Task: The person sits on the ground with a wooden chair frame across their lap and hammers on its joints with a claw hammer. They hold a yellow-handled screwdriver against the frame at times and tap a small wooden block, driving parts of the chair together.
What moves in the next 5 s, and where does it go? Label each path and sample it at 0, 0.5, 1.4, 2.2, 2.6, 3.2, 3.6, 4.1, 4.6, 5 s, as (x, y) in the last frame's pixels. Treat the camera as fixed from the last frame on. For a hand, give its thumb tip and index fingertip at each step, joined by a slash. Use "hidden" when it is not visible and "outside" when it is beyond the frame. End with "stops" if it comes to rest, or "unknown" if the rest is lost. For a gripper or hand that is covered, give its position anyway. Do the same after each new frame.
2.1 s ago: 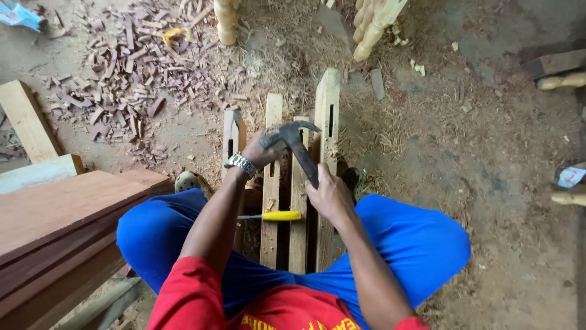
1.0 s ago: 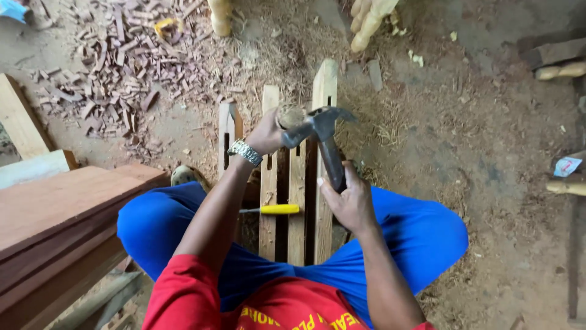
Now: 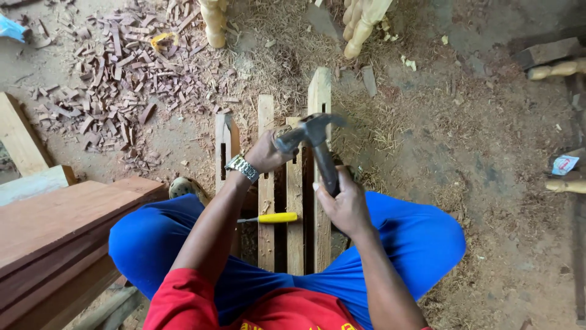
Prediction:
claw hammer: (320, 148) (299, 151) (284, 152) (280, 151) (283, 158) (285, 157) (278, 152) (279, 159) (285, 156) (292, 145)
wooden-handled chisel: (281, 138) (265, 151) hidden (262, 136) (261, 136) (261, 136) (260, 136) hidden hidden hidden
left hand: (291, 152)/(293, 146) (282, 156)/(289, 152) (260, 146)/(259, 149) (258, 144)/(256, 149) (271, 151)/(269, 151) (269, 153)/(269, 153) (259, 147)/(259, 151) (272, 156)/(273, 153) (266, 154)/(266, 153) (273, 148)/(270, 152)
right hand: (316, 185)/(326, 178) (310, 193)/(323, 187) (303, 196)/(314, 186) (301, 195)/(313, 185) (302, 199)/(312, 187) (301, 197)/(313, 188) (297, 196)/(310, 189) (299, 199)/(309, 189) (301, 198)/(311, 186) (305, 184)/(318, 178)

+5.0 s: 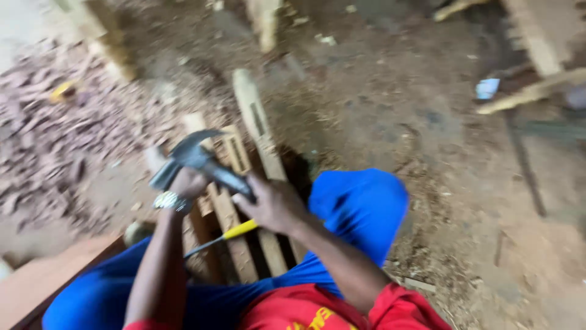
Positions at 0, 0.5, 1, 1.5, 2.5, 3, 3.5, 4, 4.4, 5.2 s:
claw hammer: (209, 168) (210, 177) (211, 180) (215, 181) (216, 174) (213, 172) (223, 177) (230, 175) (237, 171) (230, 168)
wooden-handled chisel: hidden hidden hidden hidden (203, 180) (203, 178) (195, 169) (196, 171) (206, 165) (217, 175)
left hand: (207, 173)/(207, 177) (216, 178)/(215, 175) (217, 178)/(214, 167) (217, 182)/(215, 178) (214, 179)/(212, 171) (218, 182)/(219, 173) (214, 178)/(206, 164) (216, 170)/(215, 168) (209, 160)/(214, 160) (228, 176)/(227, 168)
right hand: (236, 200)/(248, 188) (238, 206)/(248, 192) (240, 208)/(248, 194) (242, 206)/(249, 193) (227, 203)/(236, 186) (231, 202)/(240, 189) (245, 206)/(256, 194) (241, 208)/(255, 198) (247, 203)/(259, 195) (244, 202)/(255, 191)

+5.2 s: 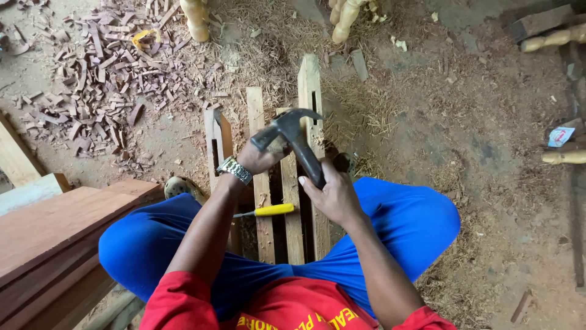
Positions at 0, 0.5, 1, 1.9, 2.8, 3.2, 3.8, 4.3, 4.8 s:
claw hammer: (299, 143) (298, 142) (286, 144) (278, 149) (292, 151) (301, 148) (307, 141) (307, 134) (285, 146)
wooden-handled chisel: (276, 146) (274, 146) (263, 148) (260, 149) (275, 150) (259, 134) (264, 132) (270, 141) (264, 150)
left hand: (285, 150)/(286, 142) (275, 148)/(282, 138) (277, 150)/(274, 142) (276, 153)/(276, 145) (285, 152)/(284, 152) (273, 144)/(272, 131) (278, 146)/(278, 134) (281, 147)/(285, 127) (276, 157)/(277, 140)

